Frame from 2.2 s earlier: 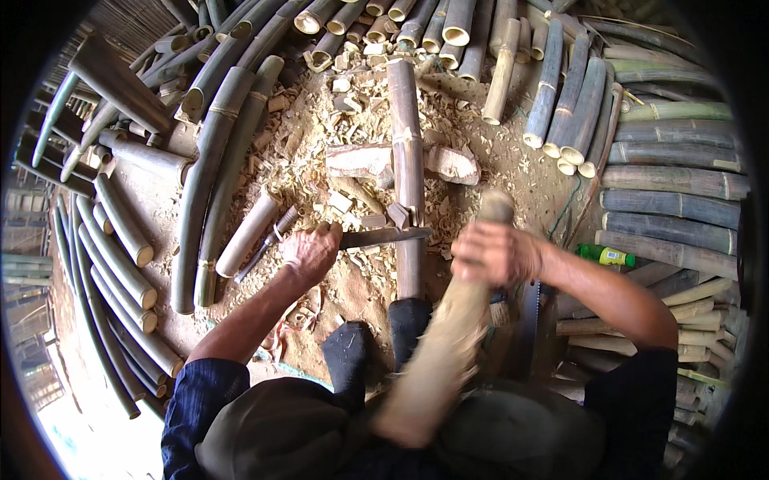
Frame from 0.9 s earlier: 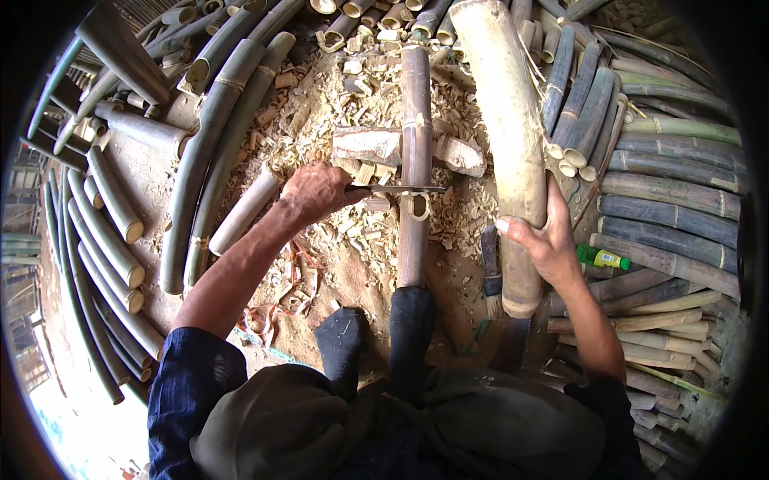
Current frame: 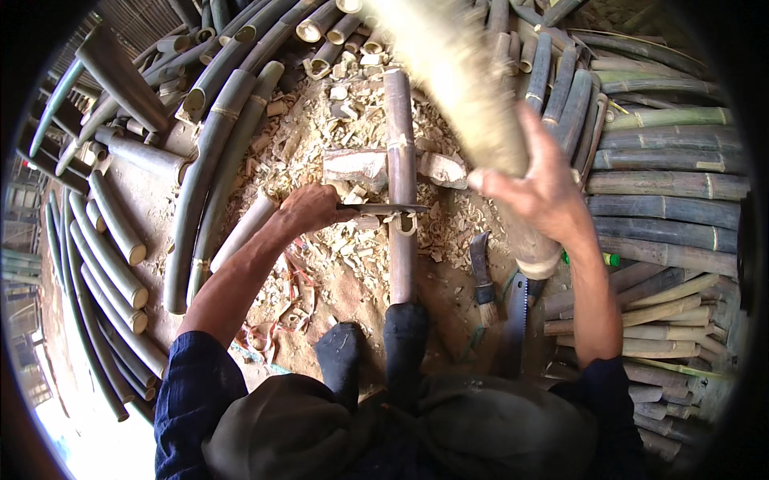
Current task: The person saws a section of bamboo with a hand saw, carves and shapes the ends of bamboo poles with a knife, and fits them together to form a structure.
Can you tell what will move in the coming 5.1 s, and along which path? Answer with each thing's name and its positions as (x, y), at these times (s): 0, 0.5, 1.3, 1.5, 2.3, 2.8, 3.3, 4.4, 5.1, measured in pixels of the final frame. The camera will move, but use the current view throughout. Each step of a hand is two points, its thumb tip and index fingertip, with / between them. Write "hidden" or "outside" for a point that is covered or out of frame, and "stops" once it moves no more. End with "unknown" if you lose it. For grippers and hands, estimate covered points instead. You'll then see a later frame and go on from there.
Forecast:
dark-bladed knife: (369, 209) (368, 210) (359, 247) (359, 245) (359, 239) (361, 237) (363, 225) (376, 238) (361, 231)
thick pale bamboo mallet: (483, 126) (517, 120) (484, 187) (470, 186) (436, 258) (427, 272) (417, 307) (446, 284) (448, 222)
left hand: (356, 217)/(325, 215) (357, 219)/(324, 222) (336, 257)/(326, 249) (333, 248)/(323, 246) (319, 238)/(317, 238) (324, 235)/(321, 234) (339, 234)/(329, 235) (339, 242)/(340, 243) (342, 235)/(339, 226)
right hand: (470, 188)/(485, 128) (495, 160)/(500, 120) (478, 221)/(481, 195) (466, 226)/(474, 190) (469, 262)/(442, 233) (460, 252)/(437, 232) (459, 312)/(433, 273) (473, 244)/(453, 228) (483, 223)/(466, 197)

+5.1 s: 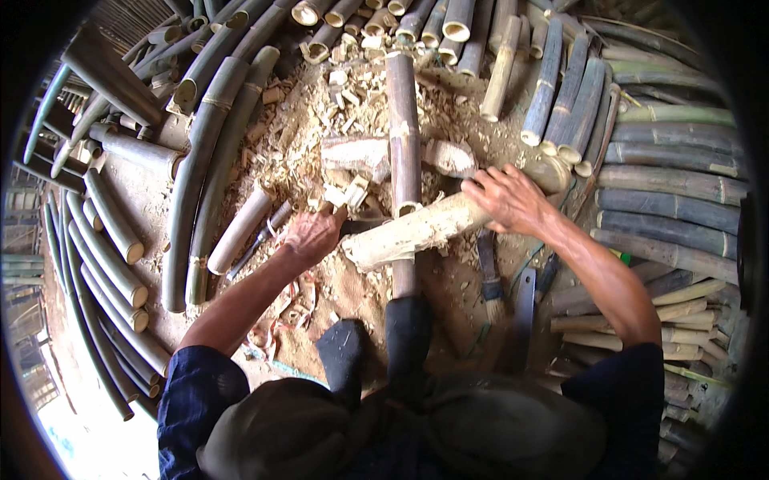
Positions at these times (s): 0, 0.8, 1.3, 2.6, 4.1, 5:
dark-bladed knife: (363, 224) (383, 204) (380, 206) (367, 202) (346, 202) (274, 125)
thick pale bamboo mallet: (454, 216) (503, 237) (506, 253) (468, 178) (435, 281) (502, 138)
left hand: (343, 228)/(340, 219) (367, 213)/(342, 216) (369, 213)/(336, 219) (351, 210)/(322, 212) (330, 230)/(323, 235) (271, 160)/(255, 137)
right hand: (491, 218)/(474, 191) (498, 282)/(517, 240) (502, 304)/(530, 255) (456, 240)/(479, 189) (470, 289)/(444, 246) (523, 182)/(535, 150)

